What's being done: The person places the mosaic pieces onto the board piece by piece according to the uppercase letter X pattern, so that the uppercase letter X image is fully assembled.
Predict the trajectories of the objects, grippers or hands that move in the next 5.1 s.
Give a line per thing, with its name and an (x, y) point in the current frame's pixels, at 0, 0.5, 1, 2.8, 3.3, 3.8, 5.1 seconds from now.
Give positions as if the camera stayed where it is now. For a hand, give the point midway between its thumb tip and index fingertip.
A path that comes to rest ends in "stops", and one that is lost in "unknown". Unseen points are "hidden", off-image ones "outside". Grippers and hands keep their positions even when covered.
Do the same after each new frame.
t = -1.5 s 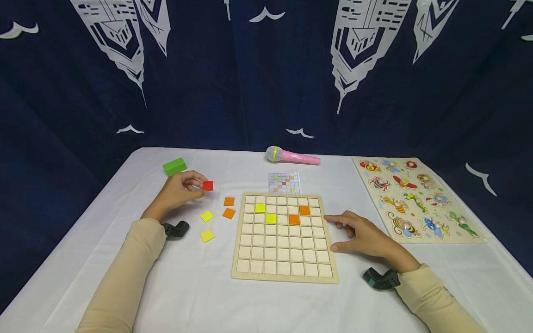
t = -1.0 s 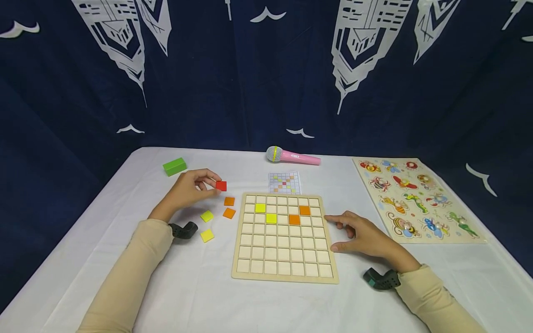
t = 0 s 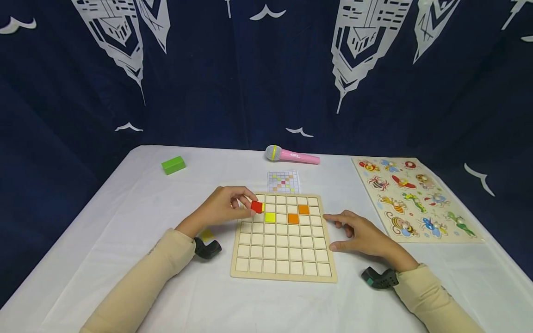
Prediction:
red square mosaic tile: (257, 207) (268, 221) (278, 225) (282, 228) stops
left hand: (261, 209) (274, 223) (284, 227) (265, 216) (249, 211) (235, 207) (232, 209)

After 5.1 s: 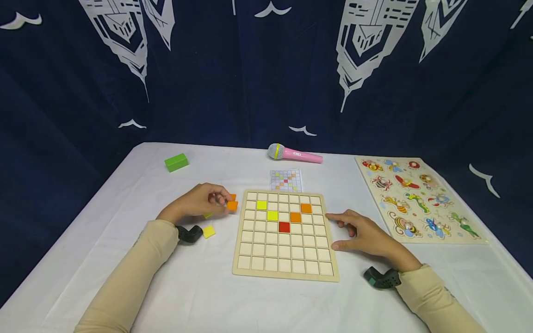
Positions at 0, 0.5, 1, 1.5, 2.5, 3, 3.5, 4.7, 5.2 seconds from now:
orange square mosaic tile: (232, 205) (242, 207) (252, 213) (264, 225) (271, 236) stops
left hand: (234, 207) (244, 208) (254, 216) (266, 228) (273, 239) (275, 239) (274, 237) (268, 228) (240, 202)

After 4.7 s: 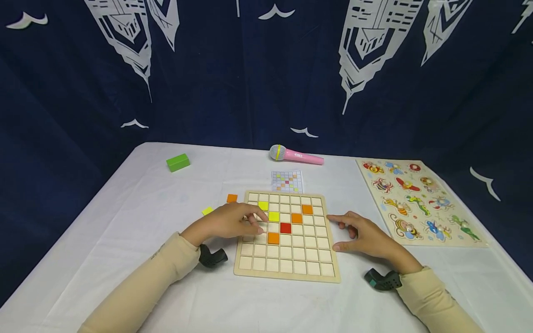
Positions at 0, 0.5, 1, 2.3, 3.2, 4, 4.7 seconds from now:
yellow square mosaic tile: (207, 211) (207, 211) (207, 211) (210, 207) (237, 197) (276, 220) (293, 234)
left hand: (269, 228) (242, 202) (216, 200) (213, 208) (237, 201) (278, 223) (297, 236)

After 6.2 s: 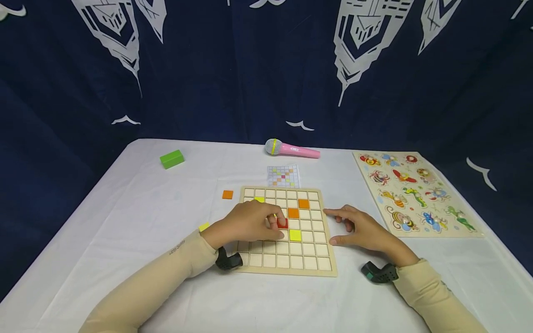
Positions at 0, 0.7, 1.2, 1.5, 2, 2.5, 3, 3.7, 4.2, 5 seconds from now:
orange square mosaic tile: (227, 194) (227, 194) (227, 194) (227, 194) (228, 194) (230, 193) (243, 200) (253, 226) (256, 242) (257, 245)
left hand: (287, 232) (247, 201) (232, 187) (231, 191) (231, 196) (234, 194) (247, 202) (256, 229) (257, 245) (257, 246)

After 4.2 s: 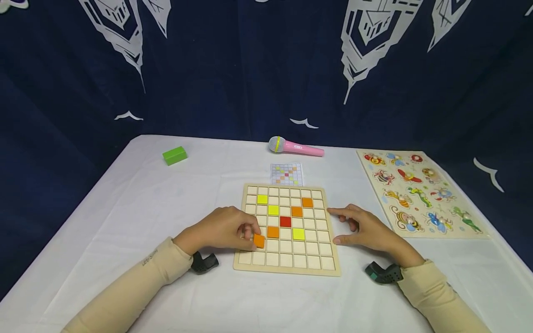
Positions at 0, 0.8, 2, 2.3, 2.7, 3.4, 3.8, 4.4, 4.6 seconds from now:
yellow square mosaic tile: (210, 225) (210, 225) (210, 225) (210, 225) (211, 225) (216, 218) (225, 215) (248, 214) (256, 216)
left hand: (261, 244) (260, 244) (217, 220) (213, 224) (213, 225) (218, 221) (227, 217) (250, 217) (257, 218)

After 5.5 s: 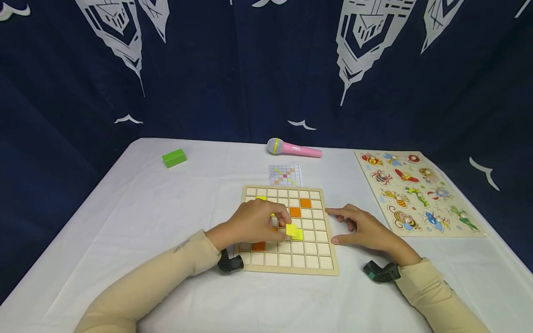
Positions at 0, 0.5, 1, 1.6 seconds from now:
yellow square mosaic tile: (291, 229) (307, 237) (311, 245) hidden
left hand: (292, 232) (309, 240) (312, 246) unknown

